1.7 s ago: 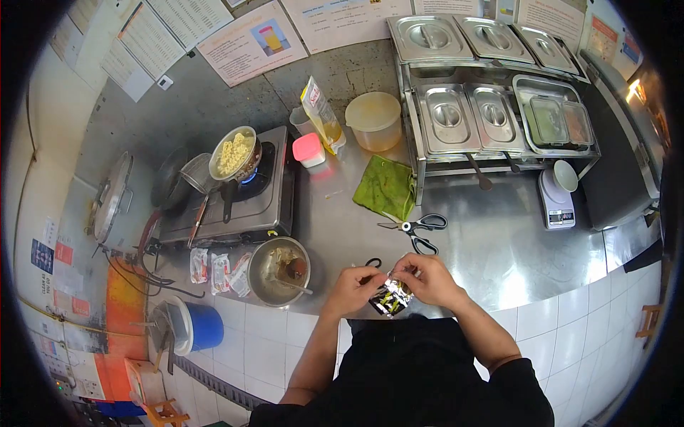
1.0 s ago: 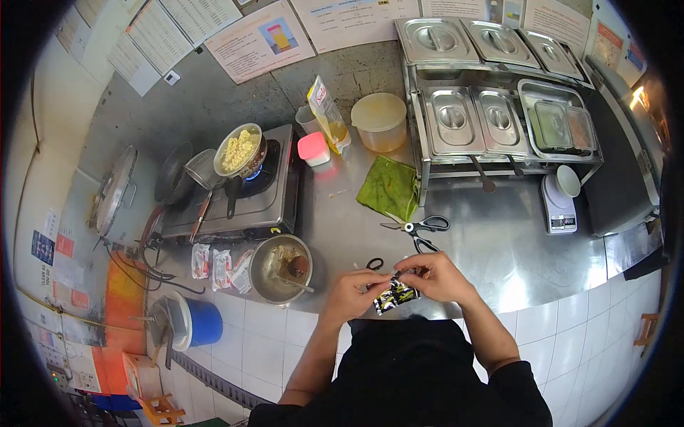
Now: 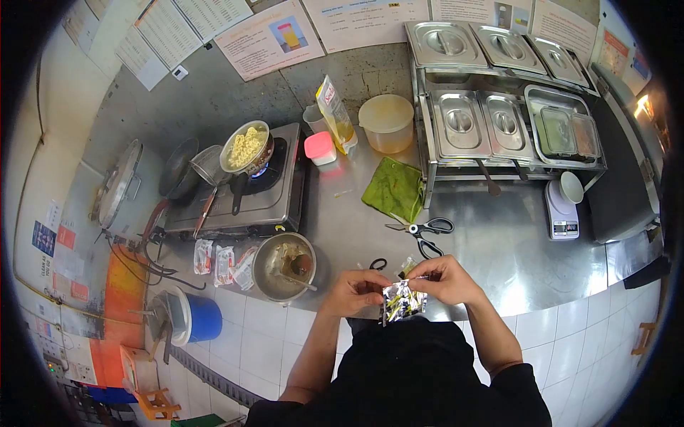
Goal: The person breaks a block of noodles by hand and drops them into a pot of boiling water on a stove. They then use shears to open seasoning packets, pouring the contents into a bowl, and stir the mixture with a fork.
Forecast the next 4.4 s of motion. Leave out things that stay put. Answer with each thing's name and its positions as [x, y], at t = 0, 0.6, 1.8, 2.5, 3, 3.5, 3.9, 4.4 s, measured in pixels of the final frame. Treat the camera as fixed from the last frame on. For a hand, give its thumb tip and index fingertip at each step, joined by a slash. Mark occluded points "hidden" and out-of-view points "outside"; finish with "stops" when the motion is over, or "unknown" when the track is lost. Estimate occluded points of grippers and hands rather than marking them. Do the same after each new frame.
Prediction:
black and yellow foil seasoning packet: [403, 302] [398, 302] [432, 300] [431, 283] [421, 300] [411, 299] [397, 288] [392, 281]
left hand: [382, 299]/[389, 284] [376, 298]/[383, 282] [388, 285]/[390, 277] [379, 281]/[382, 261] [407, 286]/[408, 283] [404, 283]/[401, 284] [376, 285]/[382, 260] [349, 268]/[376, 252]
right hand: [411, 285]/[406, 281] [409, 286]/[404, 282] [436, 286]/[447, 283] [436, 272]/[439, 271] [419, 288]/[422, 285] [410, 282]/[414, 281] [407, 264]/[408, 273] [408, 260]/[408, 269]

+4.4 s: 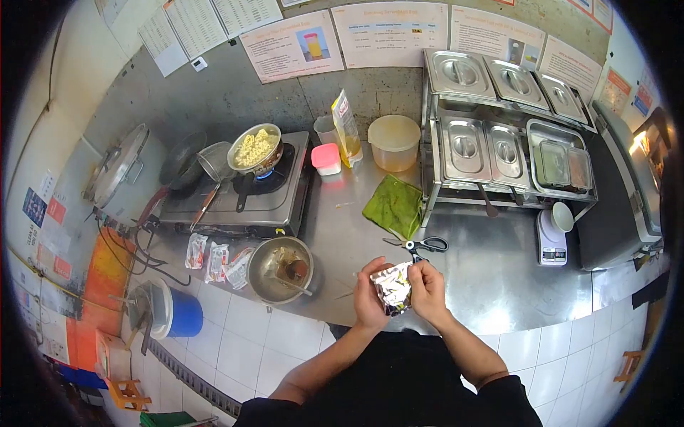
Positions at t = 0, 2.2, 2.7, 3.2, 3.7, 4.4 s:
black and yellow foil seasoning packet: [392, 288] [449, 284] [417, 304] [408, 295] [389, 274] [388, 278]
left hand: [353, 273]/[379, 260] [355, 285]/[365, 271] [412, 304]/[413, 284] [398, 288]/[398, 291] [372, 265]/[391, 259] [358, 264]/[384, 265]
right hand: [409, 270]/[408, 278] [441, 269]/[444, 273] [409, 293]/[412, 290] [418, 292]/[422, 290] [402, 280]/[410, 275] [400, 280]/[406, 275]

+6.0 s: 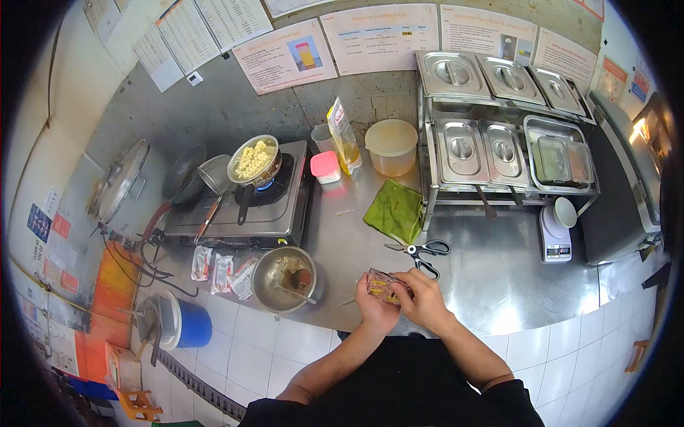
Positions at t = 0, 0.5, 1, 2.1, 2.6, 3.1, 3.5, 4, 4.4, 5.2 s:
black and yellow foil seasoning packet: [386, 287] [386, 287] [398, 282] [425, 287] [417, 292] [413, 292] [413, 290] [414, 290] [409, 288] [398, 278]
left hand: [364, 274]/[387, 271] [368, 276]/[387, 274] [374, 280]/[387, 264] [407, 309]/[405, 294] [397, 295]/[399, 269] [394, 281]/[398, 278] [396, 281]/[399, 271] [392, 281]/[395, 274] [394, 277]/[396, 268] [390, 284]/[401, 272]
right hand: [395, 286]/[395, 277] [396, 284]/[398, 279] [409, 272]/[410, 268] [435, 270]/[429, 268] [429, 276]/[427, 270] [427, 278]/[427, 257] [429, 275]/[422, 275] [430, 274]/[424, 281] [429, 273]/[428, 277] [415, 273]/[416, 275]

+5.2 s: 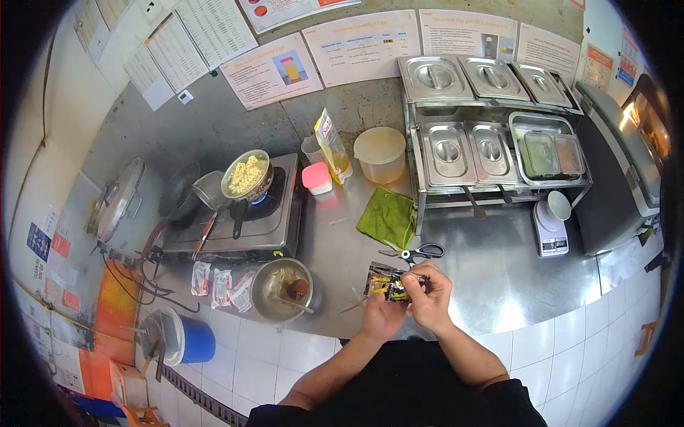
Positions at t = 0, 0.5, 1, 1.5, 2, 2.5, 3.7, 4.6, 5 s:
black and yellow foil seasoning packet: [389, 283] [386, 279] [366, 280] [359, 280] [297, 321] [279, 282] [306, 276] [296, 284] [274, 273]
small black-handled scissors: hidden hidden hidden hidden [348, 303] [309, 304] [308, 289] [335, 277] [329, 297]
left hand: [381, 289]/[391, 276] [383, 276]/[389, 271] [360, 277]/[363, 273] [354, 276]/[356, 271] [289, 319]/[293, 313] [274, 279]/[275, 274] [303, 272]/[309, 270] [294, 278]/[298, 275] [269, 276]/[269, 271]
right hand: [405, 276]/[406, 279] [403, 277]/[404, 281] [425, 265]/[428, 251] [434, 277]/[429, 255] [370, 310]/[361, 294] [327, 332]/[331, 309] [315, 308]/[328, 289] [339, 296]/[354, 280] [328, 299]/[329, 276]

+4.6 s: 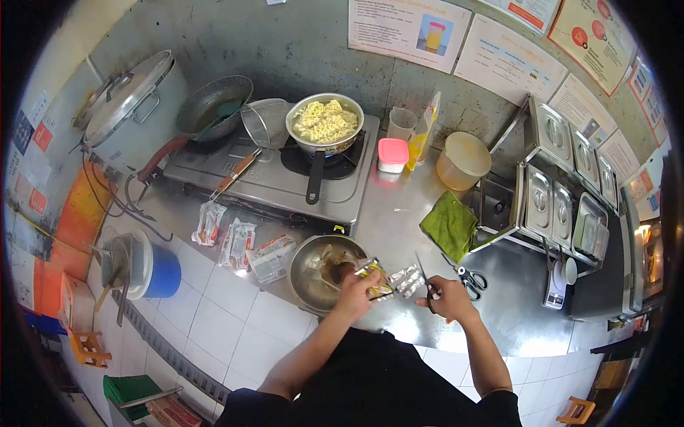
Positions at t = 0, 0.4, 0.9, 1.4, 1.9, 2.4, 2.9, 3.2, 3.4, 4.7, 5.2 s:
black and yellow foil seasoning packet: [375, 280] [341, 257] [338, 263] [338, 261] [338, 261] [338, 262] [335, 265] [336, 264] [335, 262] [344, 257] [338, 257]
small black-handled scissors: [427, 285] [414, 303] [417, 292] stops
left hand: [376, 273]/[379, 270] [334, 259]/[334, 252] [330, 264]/[333, 258] [333, 263]/[338, 255] [333, 261]/[337, 252] [333, 262]/[340, 251] [334, 257]/[336, 254] [336, 257]/[337, 252] [332, 256]/[336, 248] [326, 261]/[327, 256] [321, 249]/[323, 244]
right hand: [417, 302]/[431, 287] [397, 300]/[401, 275] [335, 266]/[339, 259] [343, 266]/[347, 261] [345, 265]/[348, 258] [343, 263]/[345, 257] [351, 263]/[353, 256] [352, 259]/[353, 255] [355, 259]/[357, 254] stops

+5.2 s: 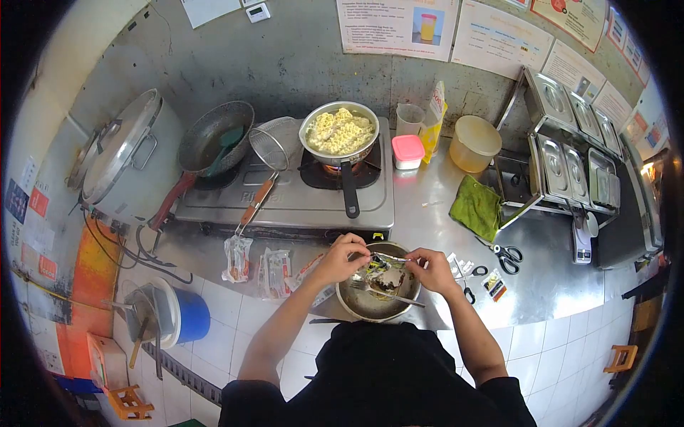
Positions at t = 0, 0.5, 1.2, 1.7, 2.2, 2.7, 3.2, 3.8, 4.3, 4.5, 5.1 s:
left hand: [368, 260]/[368, 254] [368, 260]/[369, 257] [372, 266]/[368, 262] [375, 264]/[371, 261] [373, 265]/[369, 262] [373, 265]/[369, 263] [371, 260]/[365, 261] [380, 272]/[376, 267] stops
right hand: [408, 264]/[408, 259] [406, 265]/[406, 260] [401, 269]/[402, 265] [398, 267]/[398, 262] [393, 269]/[395, 262] [395, 270]/[396, 259] [397, 274]/[399, 268] [398, 272]/[397, 268] stops

